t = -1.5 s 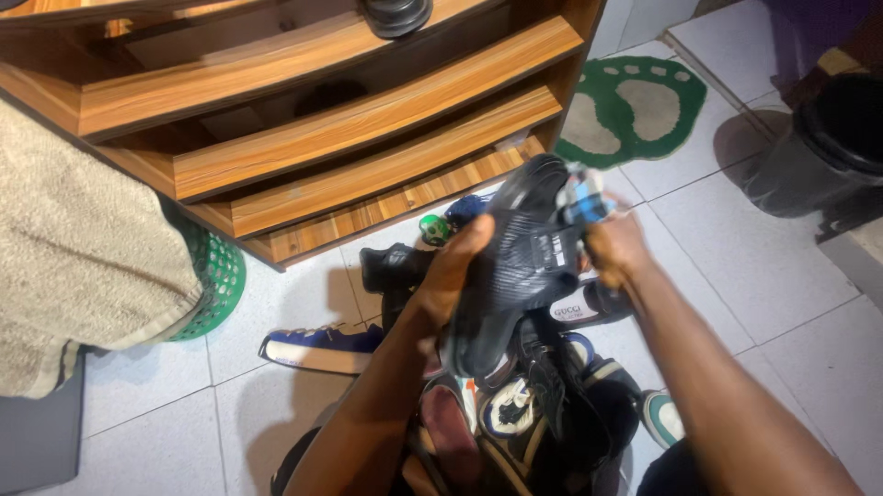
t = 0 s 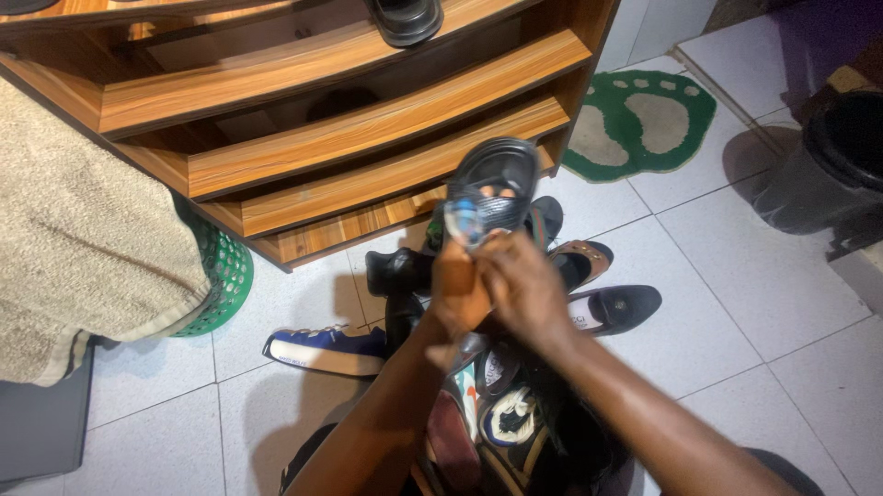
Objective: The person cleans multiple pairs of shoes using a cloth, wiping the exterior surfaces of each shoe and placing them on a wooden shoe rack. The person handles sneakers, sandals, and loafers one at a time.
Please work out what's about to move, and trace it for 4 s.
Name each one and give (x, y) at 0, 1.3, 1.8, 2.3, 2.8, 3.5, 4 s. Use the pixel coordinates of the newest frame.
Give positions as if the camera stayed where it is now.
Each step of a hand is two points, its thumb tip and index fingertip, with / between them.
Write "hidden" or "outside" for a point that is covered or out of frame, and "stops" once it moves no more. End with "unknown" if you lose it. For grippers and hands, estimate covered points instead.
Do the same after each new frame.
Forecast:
black slide sandal with buckle: (490, 214) (485, 247) (488, 194) (466, 194) (513, 239) (465, 206) (506, 211)
plaid cloth: (466, 222) (503, 174) (465, 200) (486, 282) (547, 210) (461, 368) hidden
left hand: (470, 211)/(504, 207) (491, 221)/(529, 212) (439, 209)/(467, 197) (432, 200)/(452, 185) (496, 238)/(499, 233) (438, 211)/(449, 204) (515, 233)/(520, 225)
right hand: (481, 262)/(479, 241) (535, 192)/(537, 189) (477, 252)/(467, 232) (475, 296)/(474, 285) (568, 178)/(574, 169) (461, 339)/(461, 314) (518, 244)/(557, 209)

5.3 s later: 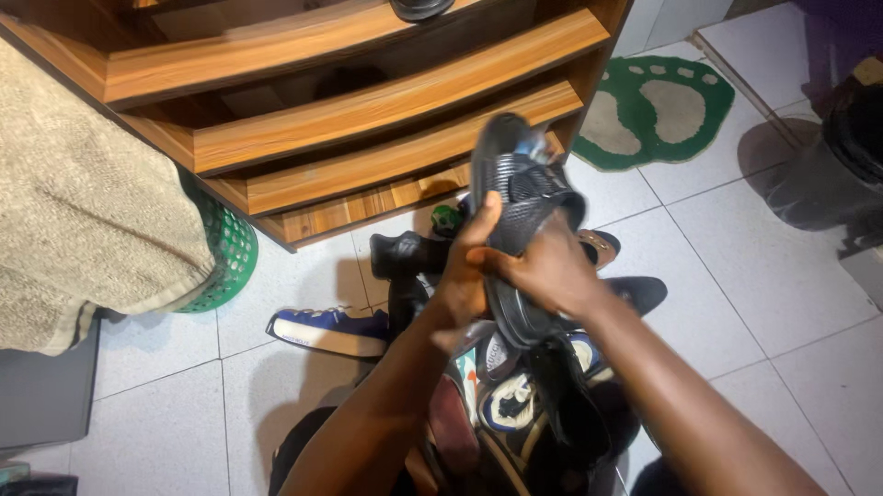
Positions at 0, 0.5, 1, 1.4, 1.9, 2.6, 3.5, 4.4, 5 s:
black slide sandal with buckle: (519, 220) (438, 186) (442, 211) (519, 233) (538, 257) (452, 157) (330, 84) (318, 21) (348, 15)
black slide sandal with buckle: (422, 8) (422, 8) (422, 8) (422, 8) (422, 8) (422, 8) (422, 8) outside outside
plaid cloth: (535, 146) (468, 231) (508, 257) (573, 151) (600, 194) (506, 288) hidden (446, 68) (448, 98)
left hand: (482, 195)/(532, 202) (396, 184)/(422, 172) (376, 186)/(430, 165) (494, 214)/(521, 209) (528, 248)/(547, 222) (439, 189)/(405, 173) (319, 97)/(285, 96) (386, 77)/(360, 28) (380, 56)/(371, 9)
right hand: (475, 259)/(493, 238) (484, 271)/(459, 260) (509, 257)/(503, 245) (579, 184)/(571, 161) (604, 193)/(596, 184) (484, 226)/(495, 190) (469, 82)/(485, 20) (439, 32)/outside (424, 43)/(420, 2)

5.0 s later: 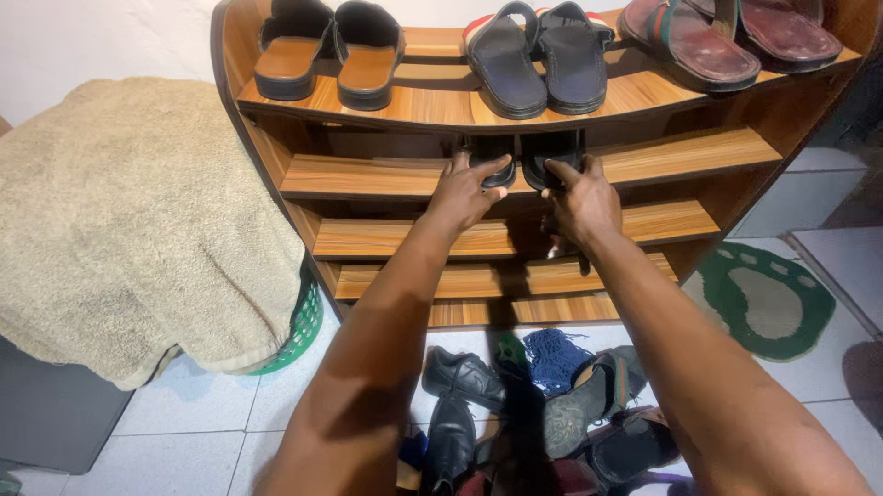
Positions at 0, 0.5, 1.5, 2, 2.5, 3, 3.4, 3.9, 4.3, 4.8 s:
black slide sandal with buckle: (490, 158) (491, 161) (506, 177) stops
black slide sandal with buckle: (550, 158) (549, 161) (559, 183) stops
plaid cloth: (556, 242) (556, 239) (671, 479) outside (533, 437) (572, 421) (671, 449) (665, 339) (672, 356) (679, 349)
black lace-up sneaker: (469, 378) (469, 378) (469, 378) (469, 378) (496, 382) (535, 383) (612, 444) (610, 415) (635, 454) (641, 471)
left hand: (505, 194)/(508, 157) (504, 194)/(502, 160) (602, 375)/(589, 335) (549, 380)/(546, 374) (539, 368)/(519, 345) (538, 346)/(519, 318) (591, 384)/(625, 401) (579, 344)/(590, 355) (620, 365)/(625, 379) (630, 378)/(620, 379)
right hand: (547, 193)/(552, 162) (544, 193)/(550, 163) (660, 428)/(656, 405) outside (536, 393)/(556, 385) (562, 372)/(573, 353) (674, 362)/(668, 347) (650, 387)/(651, 360) (679, 395)/(676, 375) (690, 364)/(701, 338)

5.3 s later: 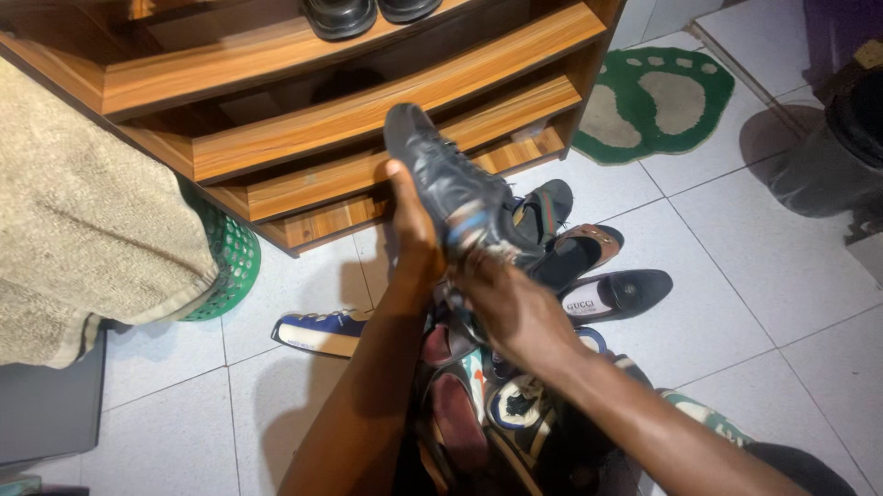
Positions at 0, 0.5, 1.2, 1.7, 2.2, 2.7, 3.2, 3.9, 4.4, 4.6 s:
plaid cloth: (476, 237) (492, 228) (511, 242) (502, 170) (518, 168) (549, 211) (514, 248) (533, 187) (513, 211) (559, 228)
black lace-up sneaker: (453, 193) (452, 192) (430, 193) (514, 266) (537, 260) (500, 208) (465, 198) (545, 268) (454, 201) (509, 225)
left hand: (390, 169)/(438, 155) (407, 180)/(422, 165) (368, 169)/(426, 158) (492, 202)/(516, 200) (507, 205)/(527, 219) (441, 176)/(497, 193) (411, 168)/(463, 170) (515, 209)/(505, 193) (389, 186)/(433, 159) (448, 187)/(506, 202)
right hand: (482, 285)/(453, 272) (496, 266)/(479, 238) (536, 253)/(513, 230) (538, 194)/(522, 181) (531, 185)/(536, 169) (548, 226)/(548, 195) (511, 244)/(501, 254) (513, 202)/(548, 140) (525, 233)/(540, 191) (558, 201)/(548, 175)

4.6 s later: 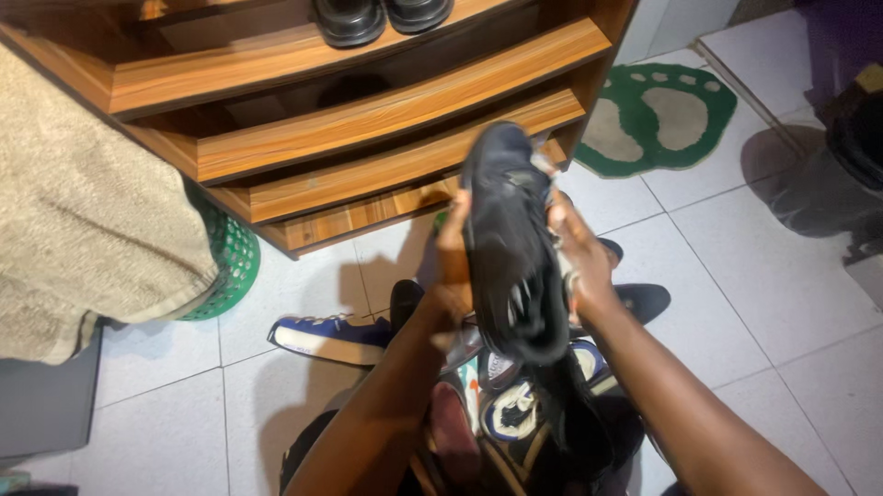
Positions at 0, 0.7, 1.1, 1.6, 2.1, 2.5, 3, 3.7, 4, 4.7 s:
plaid cloth: (559, 241) (581, 250) (514, 332) (343, 258) (251, 192) (293, 166) (341, 179) (323, 160) (330, 164) (353, 170)
black lace-up sneaker: (513, 241) (518, 256) (392, 200) (231, 128) (76, 69) (88, 64) (101, 53) (58, 39) (50, 41) (39, 46)
left hand: (450, 199)/(508, 216) (471, 203)/(515, 210) (333, 181)/(386, 153) (257, 150)/(234, 147) (199, 97)/(87, 75) (216, 95)/(81, 69) (198, 83)/(101, 61) (158, 50)/(30, 44) (137, 46)/(32, 49) (164, 83)/(27, 31)
right hand: (559, 215)/(549, 188) (578, 212)/(532, 204) (483, 301)/(508, 209) (303, 223)/(351, 121) (204, 153)/(187, 56) (231, 113)/(220, 45) (292, 143)/(257, 64) (247, 104)/(253, 77) (261, 98)/(257, 79) (298, 124)/(250, 67)

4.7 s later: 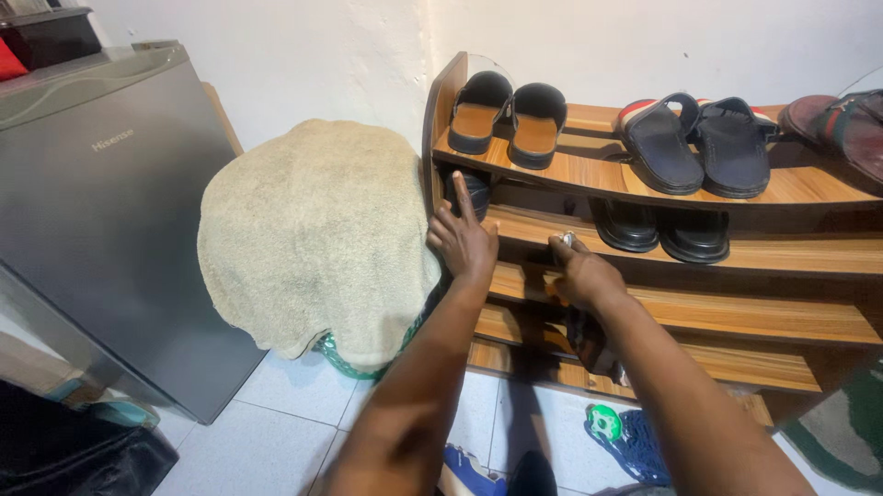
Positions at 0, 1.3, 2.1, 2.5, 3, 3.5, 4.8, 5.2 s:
plaid cloth: (590, 338) outside outside outside (847, 477) outside (849, 478) (790, 477)
black lace-up sneaker: (468, 193) (538, 226) stops
left hand: (494, 225)/(453, 179) outside outside/(708, 486) outside outside outside outside outside
right hand: (566, 286)/(552, 236) outside outside outside outside outside outside/(806, 464) outside/(852, 486)

